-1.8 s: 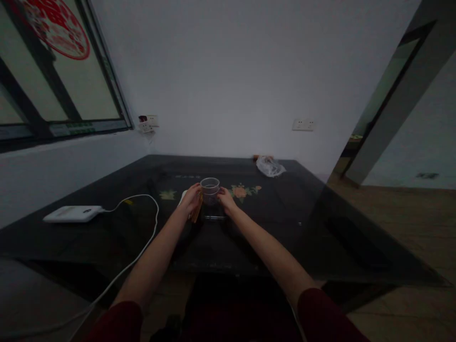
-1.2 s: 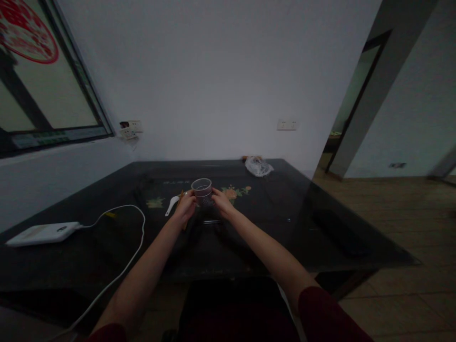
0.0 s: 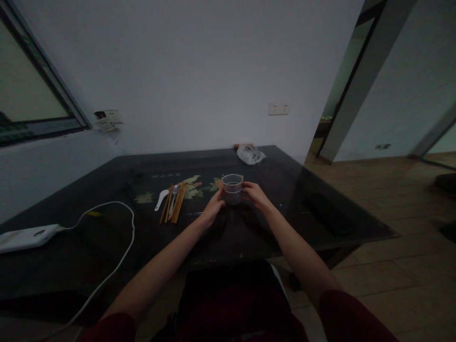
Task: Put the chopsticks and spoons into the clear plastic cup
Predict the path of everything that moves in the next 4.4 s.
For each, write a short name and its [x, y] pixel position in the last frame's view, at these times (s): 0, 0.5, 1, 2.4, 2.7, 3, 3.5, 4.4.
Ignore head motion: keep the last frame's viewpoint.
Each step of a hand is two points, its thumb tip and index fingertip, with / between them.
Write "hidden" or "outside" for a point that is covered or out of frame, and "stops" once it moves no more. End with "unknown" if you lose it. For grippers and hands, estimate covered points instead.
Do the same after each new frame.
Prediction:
bunch of wooden chopsticks: [176, 203] [176, 203] [176, 203] [176, 203] [161, 205] [160, 205] [161, 204] [172, 202]
white soup spoon: [161, 199] [161, 199] [161, 199] [162, 196] [162, 197] [164, 196] [166, 195] [170, 194]
metal spoon: [173, 200] [173, 200] [173, 200] [173, 200] [173, 200] [174, 194] [175, 191] [179, 195]
left hand: [225, 205]/[228, 184] [226, 205]/[229, 186] [227, 204]/[229, 187] [161, 194]/[159, 194] [167, 199]/[162, 201] [169, 200]/[166, 201] [171, 199]/[169, 201] [176, 199]/[173, 198]
right hand: [242, 191]/[237, 185] [244, 191]/[240, 185] [245, 190]/[241, 185] [185, 202]/[181, 202] [175, 198]/[179, 193] [170, 203]/[177, 193] [172, 202]/[177, 193] unknown

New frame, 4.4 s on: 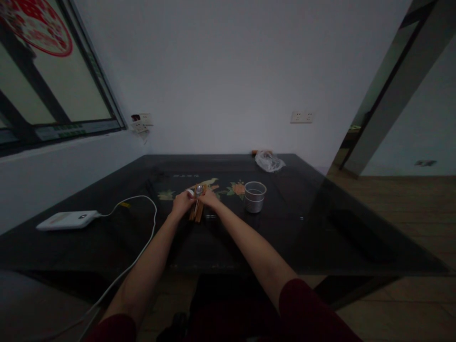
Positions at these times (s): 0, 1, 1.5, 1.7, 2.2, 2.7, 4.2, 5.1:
bunch of wooden chopsticks: [199, 203] [214, 206] [227, 212] stops
white soup spoon: [190, 195] [206, 198] [219, 202] [219, 203] [216, 203] stops
metal spoon: [198, 197] [215, 198] [228, 204] [229, 204] [227, 207] stops
left hand: [195, 200]/[192, 199] [212, 206]/[209, 203] [226, 210]/[224, 208] [227, 211]/[224, 208] [218, 209]/[215, 207] [219, 212]/[217, 208] [218, 208]/[214, 208] [219, 205]/[218, 205]

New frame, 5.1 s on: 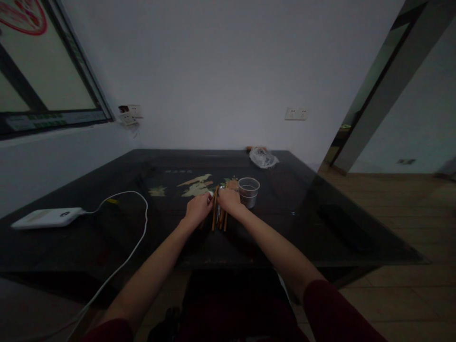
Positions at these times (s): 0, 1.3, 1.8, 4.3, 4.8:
pair of wooden chopsticks: hidden hidden hidden [278, 153] [249, 166]
left hand: [213, 200]/[211, 201] [213, 202]/[209, 203] [210, 202]/[209, 202] [250, 201]/[243, 185] [250, 202]/[243, 186]
right hand: [221, 195]/[221, 195] [214, 197]/[215, 194] [214, 196]/[216, 194] [270, 154]/[273, 153] [244, 170]/[246, 168]

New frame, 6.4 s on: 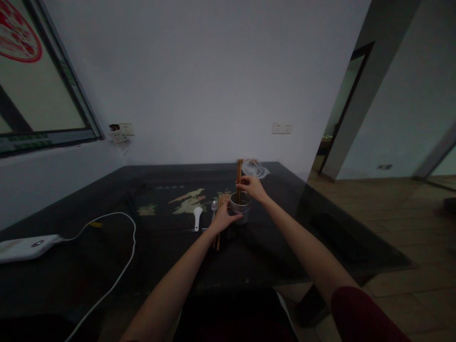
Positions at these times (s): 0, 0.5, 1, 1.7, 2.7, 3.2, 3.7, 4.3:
left hand: [242, 217]/[235, 198] [242, 216]/[235, 200] [242, 216]/[235, 198] [242, 216]/[235, 198] [242, 217]/[236, 199] [235, 220]/[235, 199] [219, 212]/[216, 212] [220, 215]/[215, 213]
right hand: [236, 186]/[236, 184] [238, 187]/[237, 183] [237, 187]/[236, 184] [238, 187]/[237, 184] [249, 182]/[250, 177] [256, 211]/[252, 201] [249, 218]/[248, 204] [244, 223]/[245, 202]

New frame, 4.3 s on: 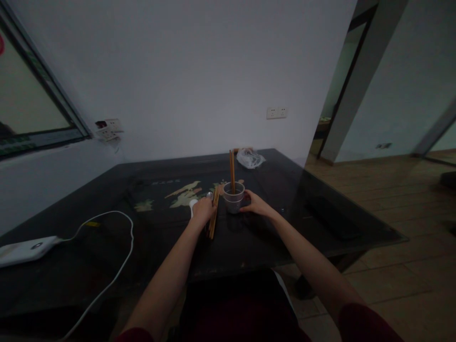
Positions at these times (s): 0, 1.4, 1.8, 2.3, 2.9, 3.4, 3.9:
pair of wooden chopsticks: [212, 215] [212, 199] [209, 193] [220, 192] [222, 198] stops
left hand: [215, 205]/[211, 204] [213, 200]/[212, 204] [214, 192]/[214, 195] [225, 195]/[224, 194] [226, 203]/[224, 202] stops

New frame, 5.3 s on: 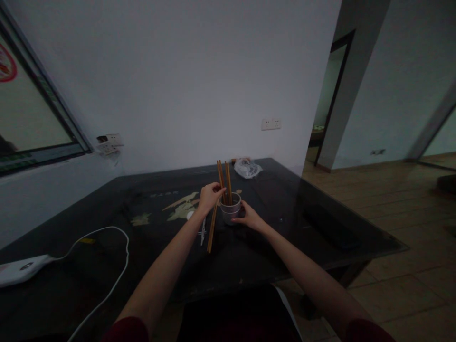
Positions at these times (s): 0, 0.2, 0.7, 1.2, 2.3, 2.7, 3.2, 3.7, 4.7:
right hand: [231, 221]/[234, 202] [232, 221]/[234, 202] [232, 221]/[234, 202] [232, 221]/[234, 203] [228, 220]/[234, 199] [229, 219]/[233, 200] [236, 220]/[233, 202] [240, 212]/[236, 197] [227, 186]/[228, 184]

